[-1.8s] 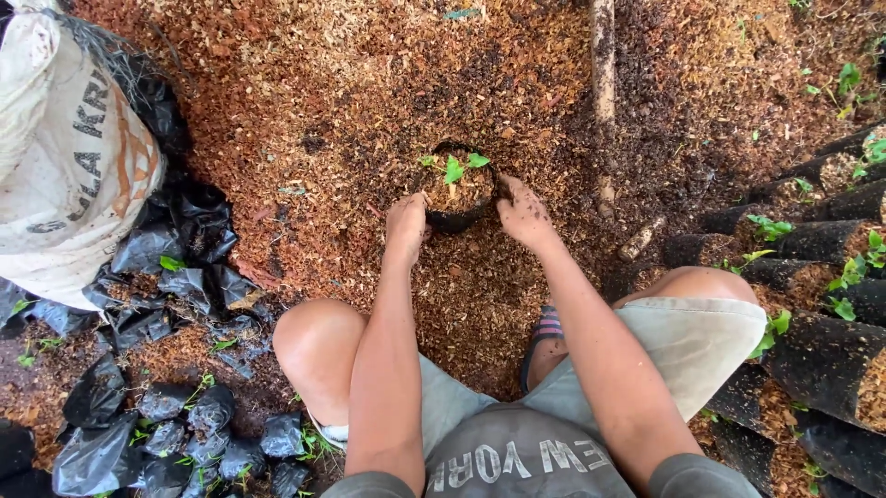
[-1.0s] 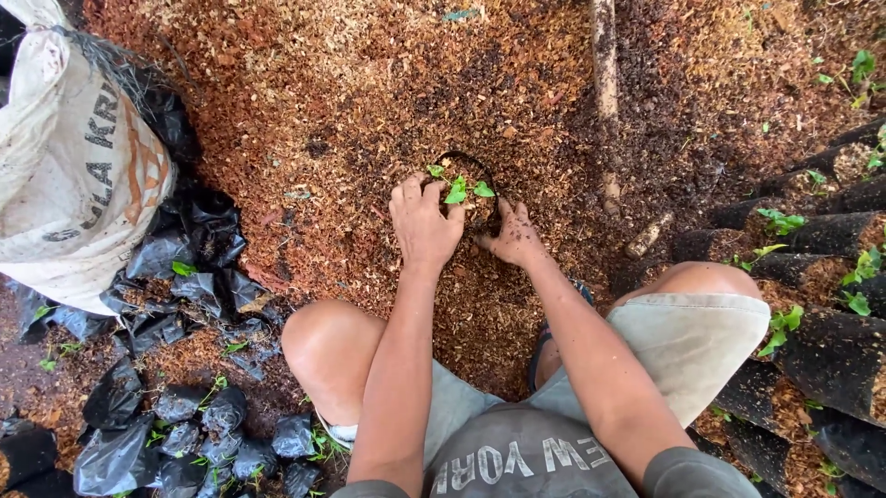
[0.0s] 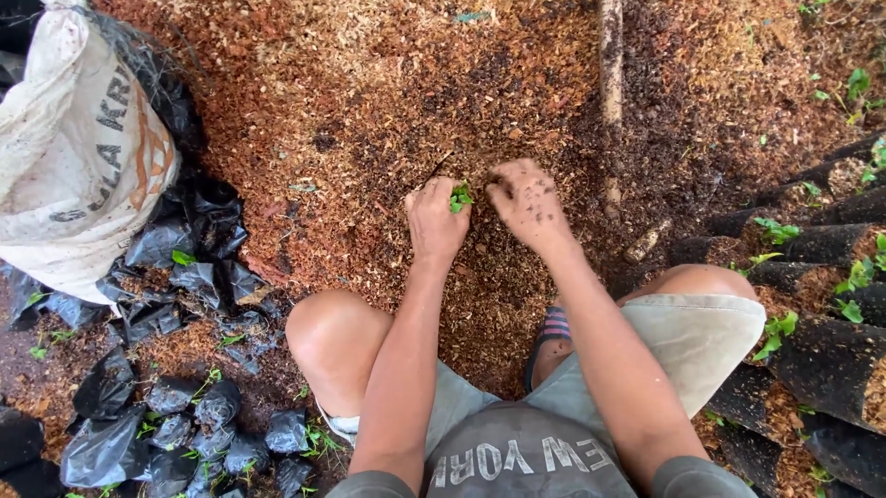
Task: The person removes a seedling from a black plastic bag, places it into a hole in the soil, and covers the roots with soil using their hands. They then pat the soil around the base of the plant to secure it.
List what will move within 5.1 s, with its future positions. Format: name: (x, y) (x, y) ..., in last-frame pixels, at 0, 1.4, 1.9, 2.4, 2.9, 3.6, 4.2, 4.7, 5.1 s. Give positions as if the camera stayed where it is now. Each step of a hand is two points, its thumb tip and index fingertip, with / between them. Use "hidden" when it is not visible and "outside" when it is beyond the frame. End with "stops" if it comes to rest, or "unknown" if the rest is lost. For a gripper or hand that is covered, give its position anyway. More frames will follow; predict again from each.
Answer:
left hand: (462, 199)/(459, 189) (468, 200)/(464, 195) (465, 196)/(464, 191) (470, 213)/(463, 186) (473, 219)/(468, 190) (471, 196)/(449, 189) (459, 199)/(440, 193) (455, 220)/(454, 187) (462, 225)/(463, 187)
right hand: (497, 189)/(492, 174) (480, 183)/(464, 162) (485, 201)/(488, 191) (501, 202)/(500, 180) (486, 194)/(479, 170) (483, 207)/(485, 191) (483, 219)/(495, 198) (480, 208)/(473, 188) (484, 203)/(482, 179)

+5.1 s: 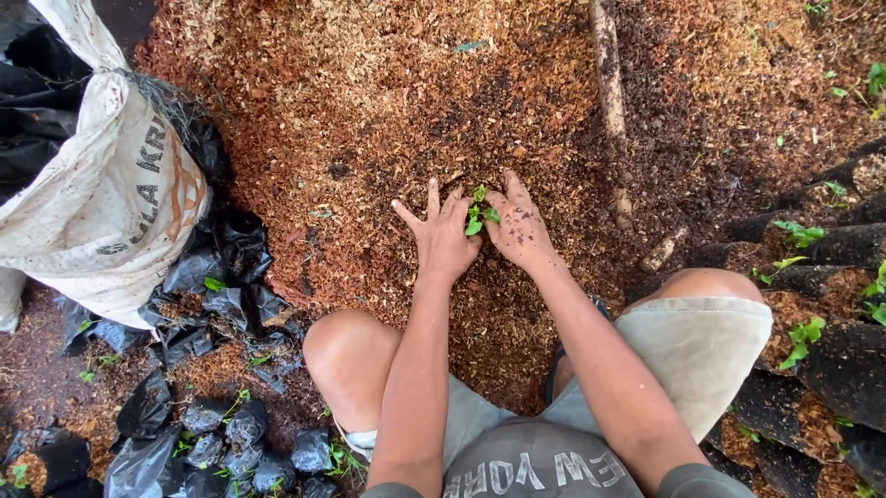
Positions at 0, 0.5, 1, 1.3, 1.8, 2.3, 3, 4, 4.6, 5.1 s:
left hand: (470, 236)/(471, 200) (463, 226)/(459, 193) (439, 209)/(435, 213) (415, 201)/(425, 196) (464, 225)/(458, 193) (472, 215)/(469, 200) (471, 216)/(466, 201) (473, 217)/(471, 204) (481, 219)/(476, 200) (468, 221)/(445, 181)
right hand: (492, 216)/(489, 192) (516, 195)/(509, 178) (505, 182)/(505, 186) (502, 185)/(509, 197) (479, 256)/(508, 230) (500, 248)/(512, 231) (495, 205)/(497, 174) (486, 238)/(493, 201) (491, 220)/(493, 185) (493, 210)/(502, 171)

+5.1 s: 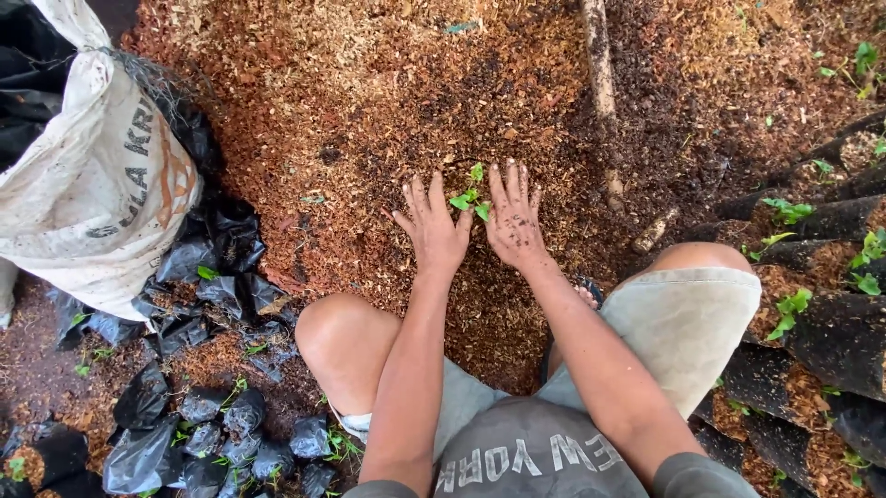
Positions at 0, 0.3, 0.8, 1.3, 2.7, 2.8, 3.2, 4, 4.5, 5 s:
black plastic planter bag with soil and green seedling: (468, 203) (481, 206) (469, 202) (475, 213) (473, 213) (473, 214) (472, 214) (476, 215) stops
left hand: (462, 215)/(438, 175) (443, 220)/(427, 220) (429, 214)/(419, 198) (418, 208)/(420, 198) (479, 223)/(476, 212) (477, 223)/(477, 211) (471, 224)/(472, 219) (467, 224)/(468, 202) (462, 220)/(466, 203) (471, 226)/(466, 204)
right hand: (487, 204)/(495, 164) (521, 149)/(505, 146) (502, 156)/(485, 171) (515, 171)/(509, 186) (501, 258)/(510, 241) (506, 243)/(515, 227) (483, 199)/(469, 176) (494, 195)/(481, 186) (504, 223)/(503, 218) (499, 229)/(503, 220)

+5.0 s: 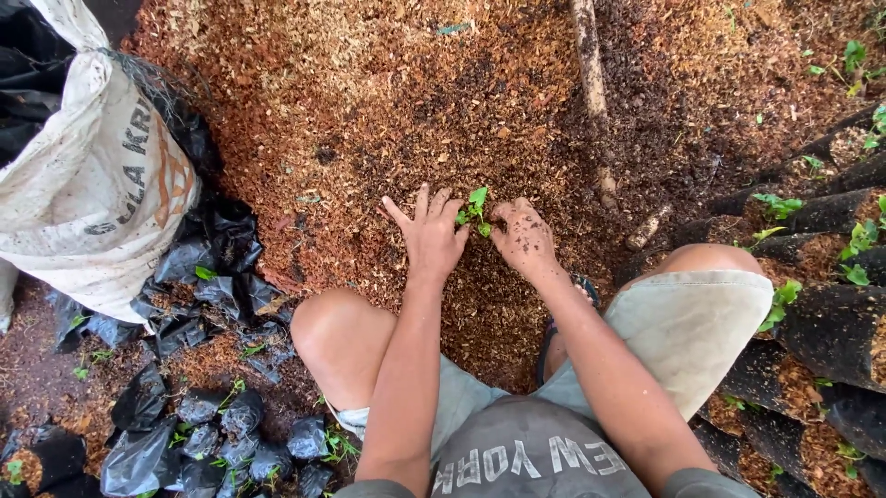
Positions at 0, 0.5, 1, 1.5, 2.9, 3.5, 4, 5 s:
right hand: (494, 228)/(497, 219) (497, 207)/(494, 194) (496, 207)/(489, 186) (498, 224)/(502, 216) (490, 215)/(494, 201) (490, 211)/(488, 195) (490, 198)/(485, 181) (491, 229)/(504, 215)

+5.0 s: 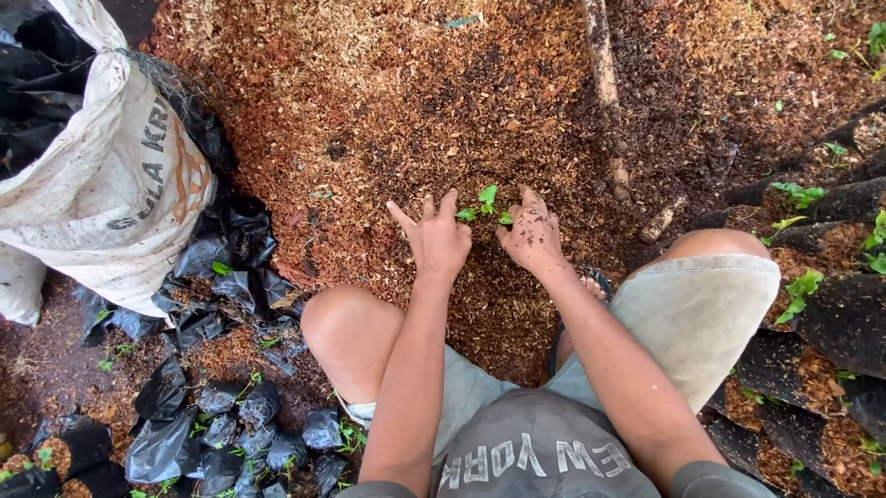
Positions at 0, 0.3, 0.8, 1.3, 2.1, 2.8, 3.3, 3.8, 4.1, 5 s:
black plastic planter bag with soil and green seedling: (485, 209) (484, 208) (486, 207) (488, 209) (485, 212) (484, 211) (481, 213) (486, 213) (484, 226) (627, 168)
left hand: (455, 224)/(452, 193) (455, 224)/(451, 187) (471, 222)/(460, 189) (476, 216)/(472, 190) (477, 230)/(479, 184) (465, 225)/(451, 180) (454, 219)/(430, 211) (459, 223)/(451, 231) (452, 228)/(444, 229) (483, 218)/(482, 227)
right hand: (498, 227)/(511, 212) (495, 230)/(514, 209) (498, 229)/(514, 214) (506, 213)/(509, 196) (492, 224)/(496, 191) (488, 227)/(497, 190) (523, 185)/(528, 192) (514, 199)/(521, 204) (504, 214)/(511, 220) (671, 233)/(656, 222)

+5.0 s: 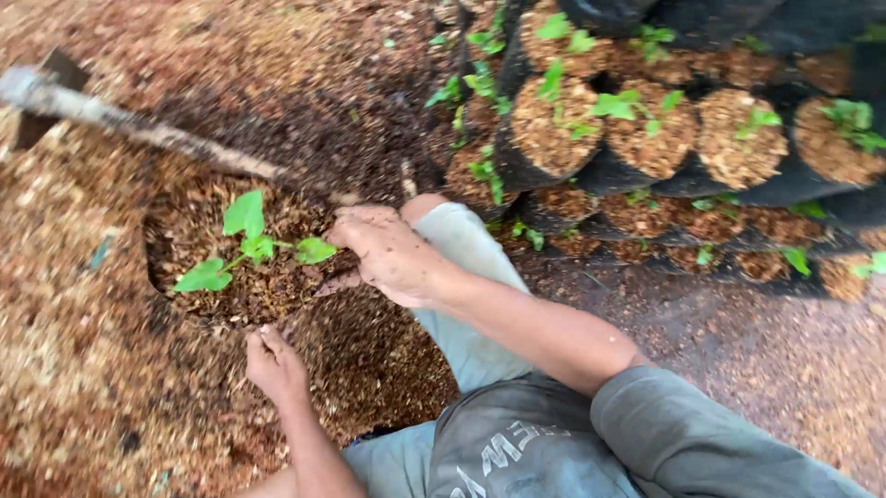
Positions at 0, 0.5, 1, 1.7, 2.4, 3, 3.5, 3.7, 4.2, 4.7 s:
black plastic planter bag with soil and green seedling: (242, 252) (846, 86) outside outside outside outside hidden hidden hidden hidden
left hand: (268, 332)/(277, 337) (335, 307)/(330, 305) (350, 309)/(349, 307) (357, 314)/(354, 313) (357, 324)/(358, 329) (357, 324)/(352, 312) (299, 332)/(291, 313) (220, 353)/(223, 334) (197, 470)/(184, 471) outside
right hand: (344, 241)/(329, 243) outside outside outside (856, 162)/outside (853, 118)/outside (613, 150)/(630, 186) (391, 155)/(391, 97) (229, 294)/(202, 278) (234, 325)/(234, 307)

